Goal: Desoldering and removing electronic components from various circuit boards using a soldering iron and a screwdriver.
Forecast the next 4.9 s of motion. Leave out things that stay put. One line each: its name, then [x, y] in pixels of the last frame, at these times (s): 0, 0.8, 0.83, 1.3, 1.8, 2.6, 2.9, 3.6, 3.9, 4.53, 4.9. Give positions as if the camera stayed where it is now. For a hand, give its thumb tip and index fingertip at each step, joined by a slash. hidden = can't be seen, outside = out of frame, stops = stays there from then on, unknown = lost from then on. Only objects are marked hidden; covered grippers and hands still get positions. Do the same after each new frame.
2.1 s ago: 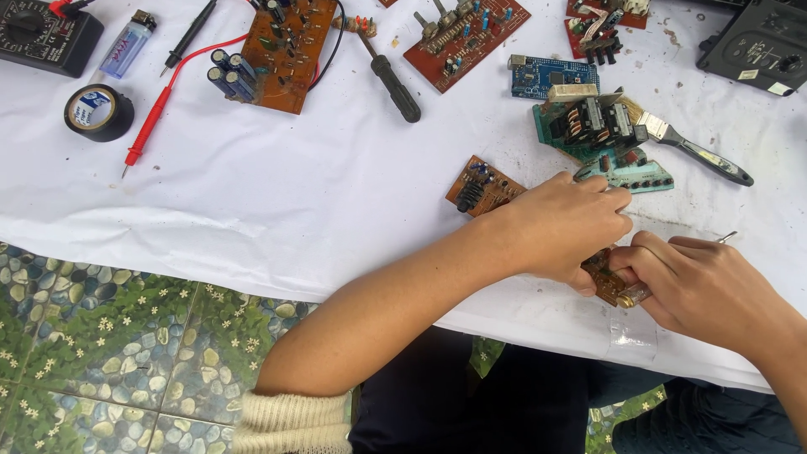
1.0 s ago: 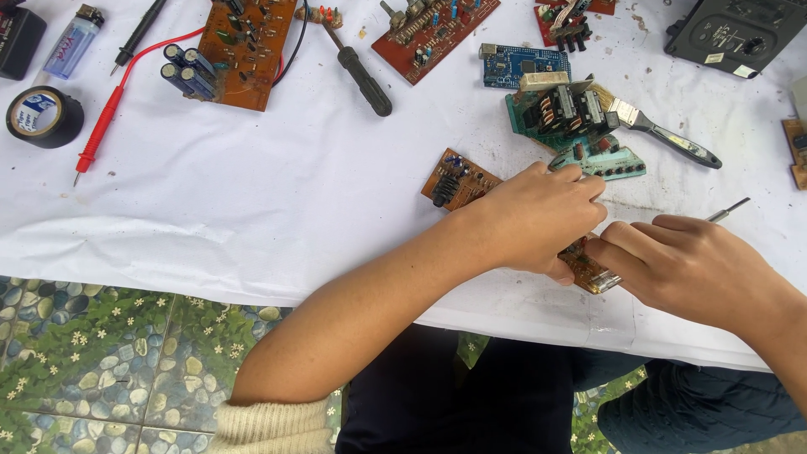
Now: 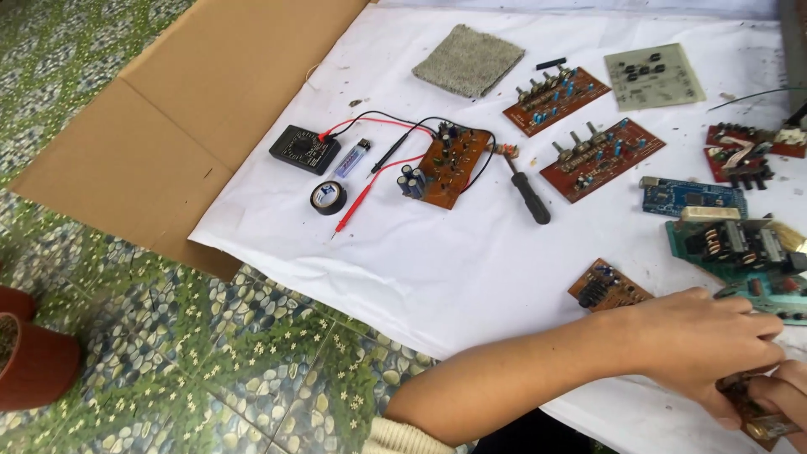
long brown circuit board: [675, 349] [680, 344] [682, 344] [682, 342] [682, 342] [682, 342] [683, 341] [680, 337] [678, 338] [682, 349] [710, 348]
clear tester screwdriver with brass cap: [784, 422] outside outside outside outside outside outside outside outside outside outside
left hand: [729, 423]/[746, 369] [729, 425]/[753, 365] [729, 424]/[751, 367] [733, 424]/[755, 364] [735, 421]/[756, 366] [743, 422]/[764, 363] [742, 423]/[764, 362] [747, 424]/[767, 360] [744, 422]/[765, 361] [746, 432]/[766, 369] [769, 427]/[786, 367]
right hand: [762, 396]/[750, 390] outside/[778, 399] outside/[775, 396] outside/[784, 397] outside/[786, 391] outside outside/[805, 391] outside outside outside/[799, 409] outside

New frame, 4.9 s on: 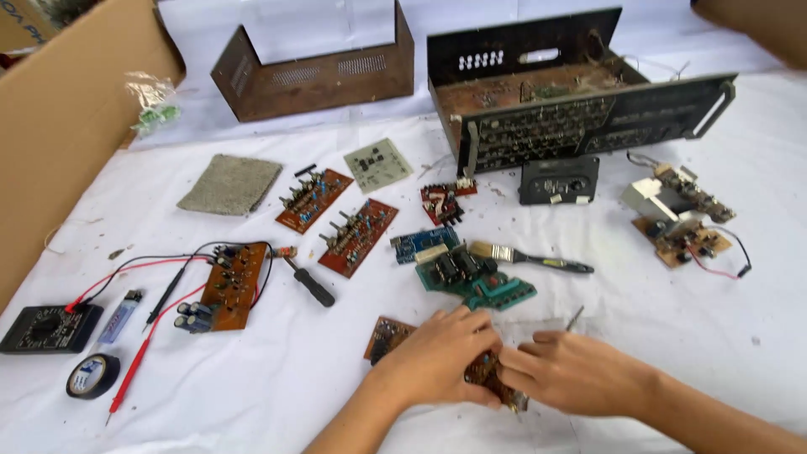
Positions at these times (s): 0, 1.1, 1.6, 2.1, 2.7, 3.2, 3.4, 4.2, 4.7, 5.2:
clear tester screwdriver with brass cap: [547, 359] [540, 346] [538, 340] [546, 340] [547, 341] [551, 345] [552, 349] [558, 338] [554, 343] [545, 339]
right hand: [522, 380]/[518, 373] [517, 347]/[520, 361] [523, 356]/[503, 348] [530, 361]/[505, 351] [529, 358]/[509, 353] [537, 358]/[513, 352] [535, 362]/[515, 355] [532, 361]/[527, 351] [540, 351]/[519, 353] [526, 351]/[515, 351]

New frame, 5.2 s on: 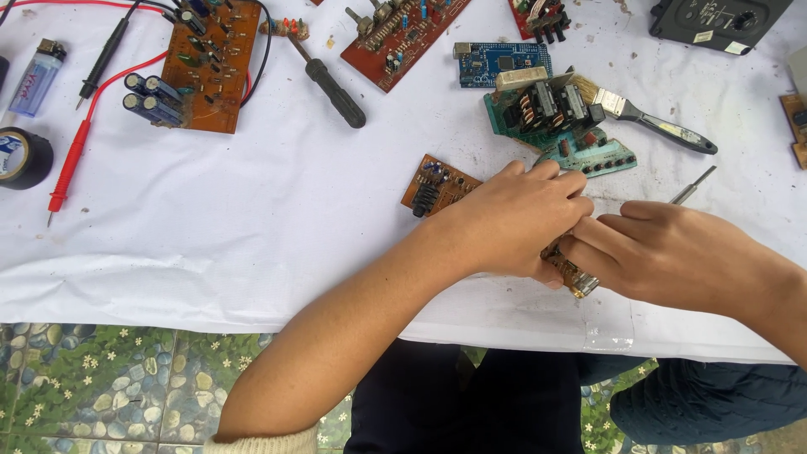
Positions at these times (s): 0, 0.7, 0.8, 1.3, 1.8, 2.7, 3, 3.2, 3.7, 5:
long brown circuit board: [497, 223] [514, 220] stops
clear tester screwdriver with brass cap: [642, 233] [739, 206] [729, 197] [669, 190] [703, 197] [693, 207] [687, 210] [699, 204] [684, 211] [659, 216]
small thin piece of wire: hidden [666, 195] [657, 191] [628, 180] [646, 181] [628, 200] [638, 200] [658, 187] [636, 192] [623, 175]
left hand: [550, 285]/[567, 224] [638, 276]/[623, 183] [660, 225]/[655, 160] [629, 171]/[639, 164] [620, 184]/[632, 177] [655, 198]/[666, 170] [639, 193]/[646, 190] [635, 190]/[648, 187] [640, 188]/[648, 181] [616, 177]/[601, 177]
right hand: [608, 242]/[595, 240] [684, 206]/[696, 200] [674, 201]/[685, 193] [631, 196]/[634, 184] [643, 191]/[658, 176] [631, 206]/[646, 197] [625, 209]/[638, 200] [638, 209]/[640, 185] [615, 212]/[630, 191] [597, 221]/[614, 212]

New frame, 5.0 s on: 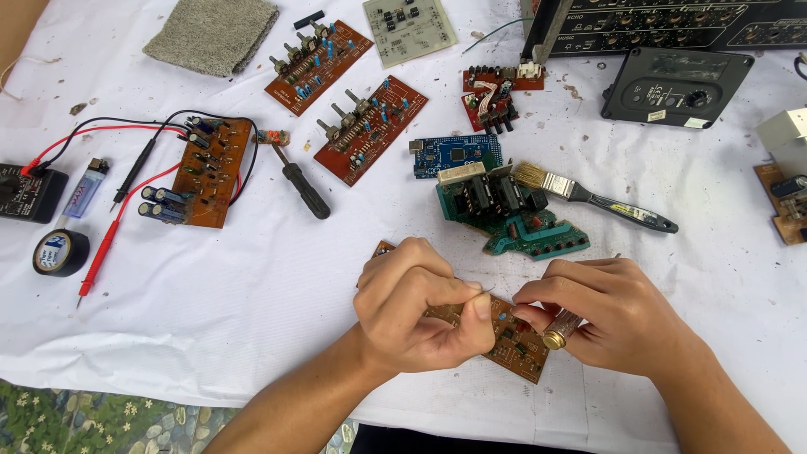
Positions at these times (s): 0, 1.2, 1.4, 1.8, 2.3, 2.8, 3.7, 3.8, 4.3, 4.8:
clear tester screwdriver with brass cap: [576, 311] [575, 316] [569, 317] [565, 318] [573, 315] [611, 311] [596, 309] [594, 310] [595, 310] [588, 304]
small thin piece of wire: [487, 290] [496, 292] [497, 292] [497, 292] [513, 305] [521, 307] [501, 285] [499, 288] [488, 296] [477, 304]
left hand: [482, 292]/[466, 292] [492, 296]/[476, 296] [492, 297]/[477, 297] [494, 297]/[479, 298] [509, 309]/[494, 310] [512, 309]/[499, 309] [489, 290]/[488, 291] [486, 290]/[488, 289] [472, 287]/[457, 312] [477, 300]/[475, 310]
right hand: [520, 314]/[529, 307] [518, 321]/[522, 314] [512, 323]/[519, 314] [511, 323]/[517, 315] [521, 320]/[526, 313] [545, 301]/[557, 295] [536, 305]/[554, 306] [535, 304]/[553, 306] [536, 303]/[554, 305] [538, 297]/[553, 299]

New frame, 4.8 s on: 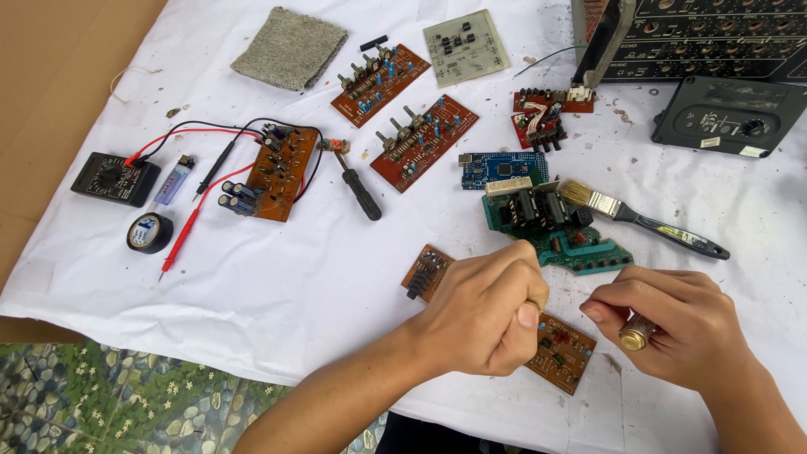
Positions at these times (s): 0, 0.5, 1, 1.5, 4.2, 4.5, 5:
clear tester screwdriver with brass cap: [641, 319] [641, 321] [640, 319] [639, 317] [660, 304] [677, 304] [754, 273]
small thin piece of wire: [532, 303] [529, 255] [544, 261] [558, 267] hidden hidden hidden
left hand: [532, 299]/[530, 308] [525, 263]/[497, 293] [522, 274]/[520, 290] [545, 268]/[546, 259] unknown
right hand: [587, 309]/[603, 312] [589, 309]/[605, 312] [589, 309]/[605, 311] [587, 306]/[605, 310] [599, 289]/[613, 296] [621, 271]/[664, 304] outside/[765, 253]

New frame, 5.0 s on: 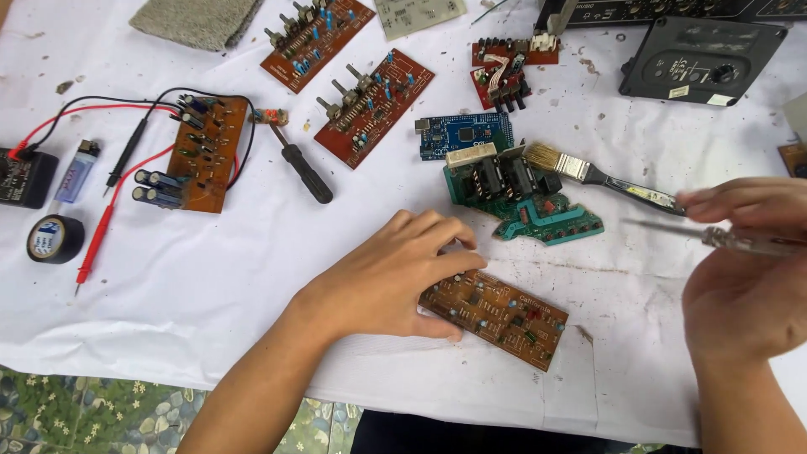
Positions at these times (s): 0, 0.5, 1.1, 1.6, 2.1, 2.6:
long brown circuit board: [472, 305] [484, 292] stops
clear tester screwdriver with brass cap: [731, 240] [661, 295] [634, 301] [611, 289] [597, 278] [599, 284]
left hand: [456, 338]/[482, 267] [482, 329]/[491, 269] [477, 331]/[492, 269] stops
right hand: [802, 242]/[743, 218] [655, 273]/[660, 277] [625, 319]/[661, 285] [604, 285]/[643, 270] [564, 288]/[594, 267] [568, 290]/[592, 273]

